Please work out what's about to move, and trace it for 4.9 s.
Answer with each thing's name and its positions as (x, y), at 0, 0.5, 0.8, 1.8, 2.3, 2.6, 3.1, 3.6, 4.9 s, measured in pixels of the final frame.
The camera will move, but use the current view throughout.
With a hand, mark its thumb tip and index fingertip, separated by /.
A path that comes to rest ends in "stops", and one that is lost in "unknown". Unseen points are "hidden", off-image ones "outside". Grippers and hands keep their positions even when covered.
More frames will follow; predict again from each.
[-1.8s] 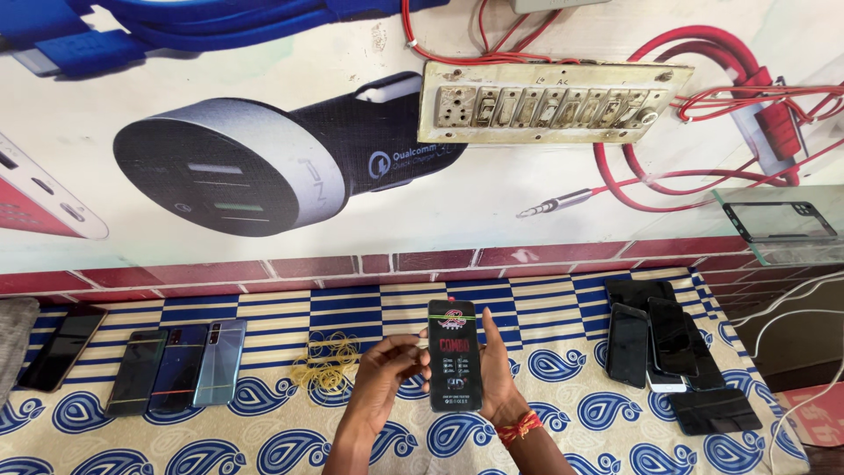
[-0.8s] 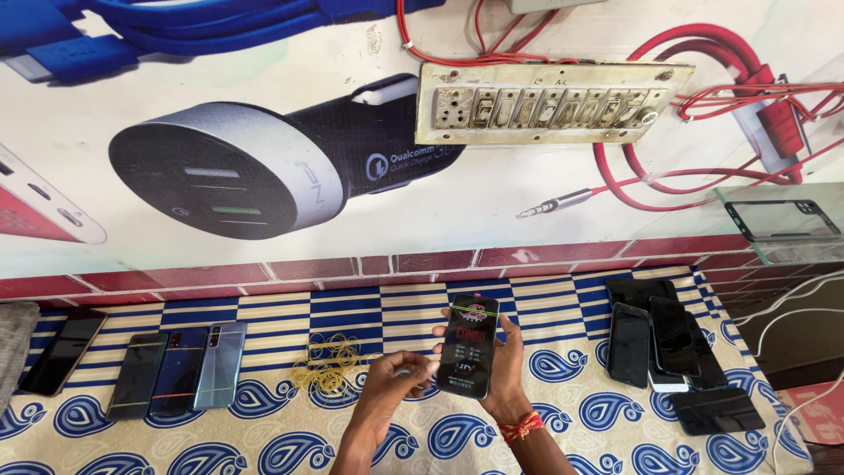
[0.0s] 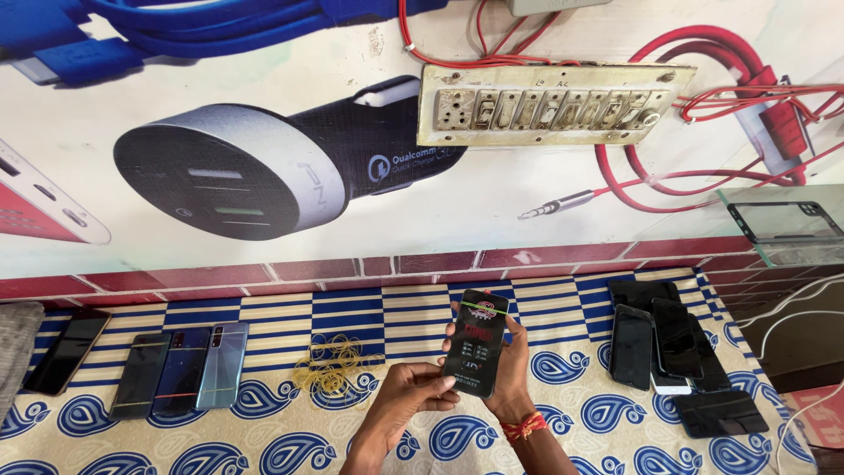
light blue phone with printed screen film: (476, 343) (438, 332) (422, 360) (444, 369) (444, 373) (440, 385) (437, 384) (435, 380) (456, 349)
yellow rubber band: hidden hidden hidden (394, 324) (400, 327) (409, 335) hidden hidden (392, 336)
left hand: (449, 381)/(454, 380) (392, 331)/(400, 332) (386, 321)/(393, 326) (391, 333)/(394, 313) (407, 340)/(400, 324) (422, 356)/(422, 322) (424, 363)/(400, 365) (404, 348)/(389, 374) (381, 324)/(403, 298)
right hand: (505, 315)/(454, 302) (509, 312)/(444, 316) (492, 313)/(425, 342) (466, 333)/(414, 348) (465, 327)/(415, 368) (446, 339)/(415, 395) (451, 340)/(413, 387) (454, 334)/(407, 378) (495, 316)/(435, 328)

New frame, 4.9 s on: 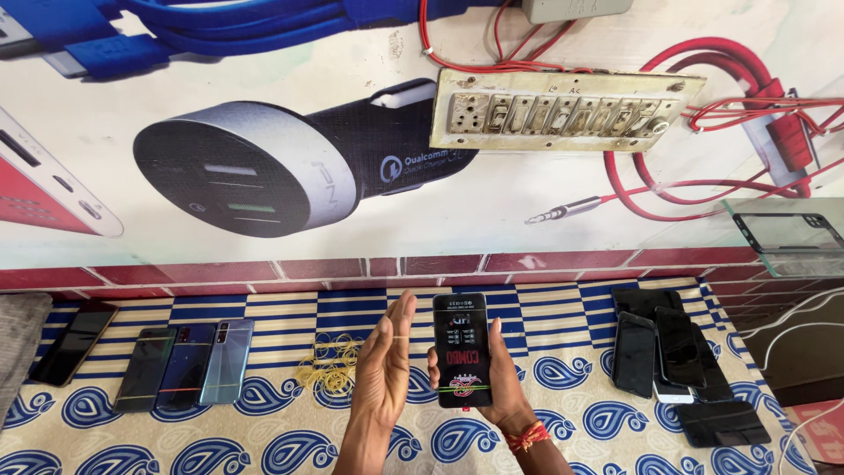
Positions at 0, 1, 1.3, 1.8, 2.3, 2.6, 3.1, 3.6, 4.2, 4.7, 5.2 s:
light blue phone with printed screen film: (462, 351) (454, 367) (449, 381) (437, 390) (432, 391) (432, 383) (433, 383) (438, 384) (439, 382) (434, 367) (435, 362)
yellow rubber band: (398, 336) (437, 318) hidden hidden hidden hidden (423, 346) (431, 349) (433, 343) (431, 330) (435, 330)
left hand: (387, 323)/(409, 299) (444, 318)/(432, 327) (446, 331)/(419, 358) (430, 335)/(414, 357) (429, 333)/(417, 354) (421, 322)/(413, 352) (410, 337)/(420, 328) (416, 337)/(427, 328) (411, 338)/(419, 328) (412, 335)/(418, 332) (413, 334)/(417, 322)
right hand: (501, 318)/(440, 329) (474, 336)/(427, 362) (445, 364)/(426, 375) (433, 371)/(413, 381) (428, 374)/(409, 381) (432, 367)/(407, 380) (451, 345)/(403, 372) (457, 341)/(408, 368) (459, 335)/(408, 366) (462, 327)/(432, 333) (468, 329)/(438, 330)

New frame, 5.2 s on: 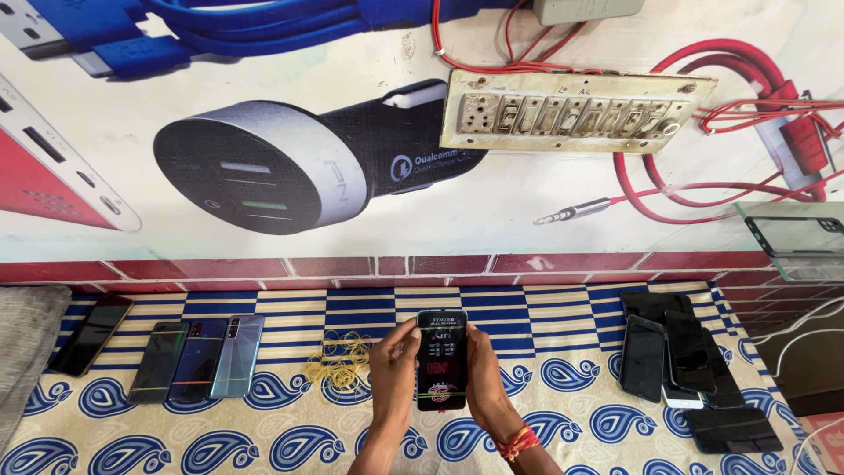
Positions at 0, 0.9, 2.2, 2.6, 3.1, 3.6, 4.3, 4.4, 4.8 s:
right hand: (475, 329)/(445, 329) (476, 330)/(449, 330) (472, 328)/(445, 332) (477, 329)/(447, 331) (478, 334)/(448, 335) (466, 334)/(443, 325) (449, 336)/(442, 324) stops

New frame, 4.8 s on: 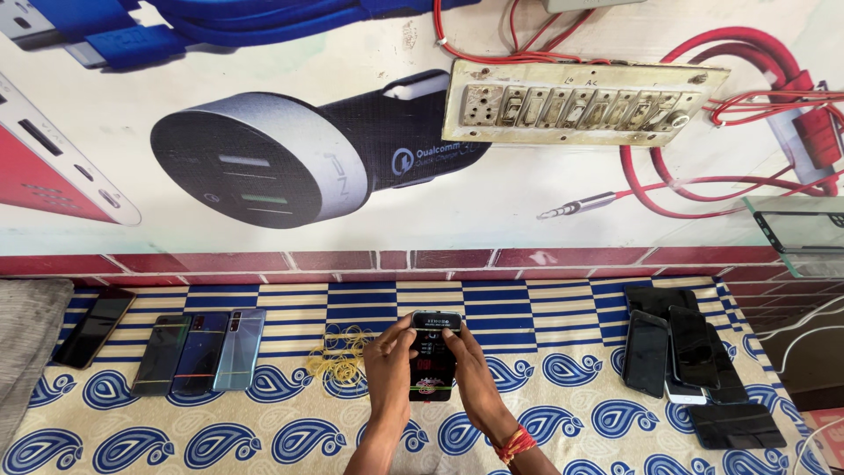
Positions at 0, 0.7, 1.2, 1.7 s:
light blue phone with printed screen film: (434, 356) (435, 346) (441, 334) (440, 315)
left hand: (411, 333)/(416, 317) (424, 331)/(422, 317) (432, 345)/(431, 329) (402, 341)/(400, 320)
right hand: (450, 333)/(446, 320) (460, 329)/(454, 321) (477, 311)/(442, 323) (457, 334)/(454, 324)

